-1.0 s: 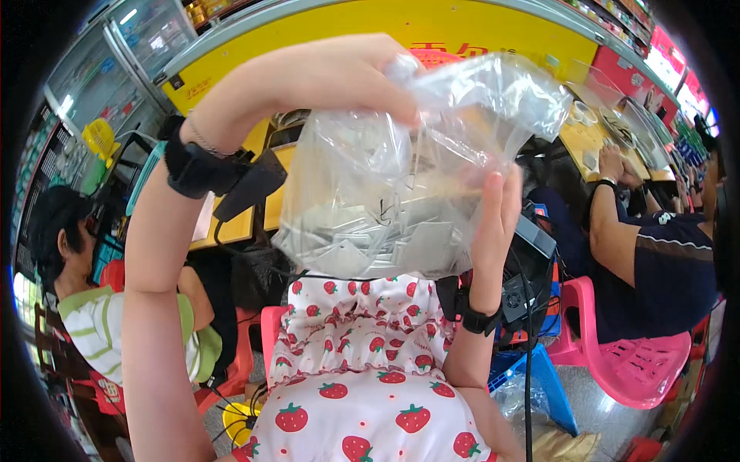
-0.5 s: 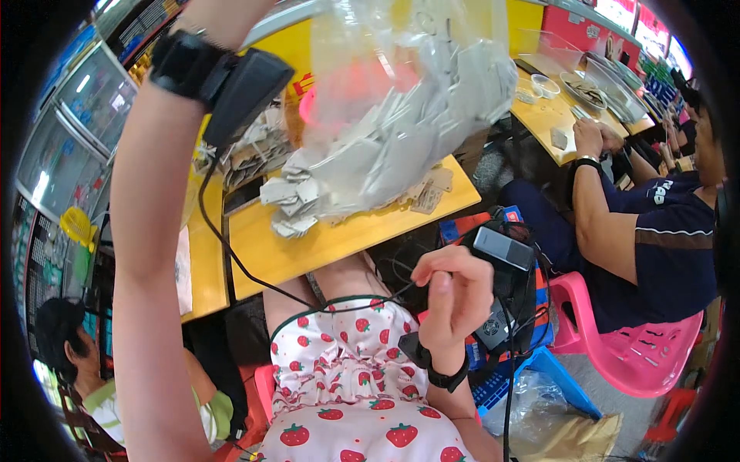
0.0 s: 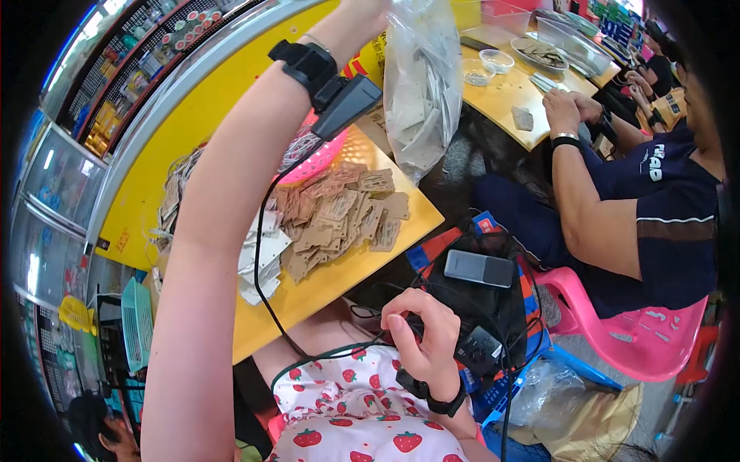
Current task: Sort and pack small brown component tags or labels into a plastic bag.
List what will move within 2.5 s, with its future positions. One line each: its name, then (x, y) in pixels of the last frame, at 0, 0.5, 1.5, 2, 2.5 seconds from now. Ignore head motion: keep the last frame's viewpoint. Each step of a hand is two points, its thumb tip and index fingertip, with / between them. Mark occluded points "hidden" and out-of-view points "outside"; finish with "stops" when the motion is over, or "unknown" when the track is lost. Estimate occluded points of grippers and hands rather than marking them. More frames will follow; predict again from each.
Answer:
clear plastic bag of white tags: (422, 92) (430, 127) (413, 175) hidden hidden
left hand: outside (426, 39)/(419, 37) (393, 146)/(391, 147) (406, 139)/(395, 141) (284, 318)/(278, 299)
right hand: (389, 314)/(390, 311) (393, 308)/(399, 302) (385, 302)/(390, 297) (374, 302)/(375, 301) (359, 283)/(361, 278)

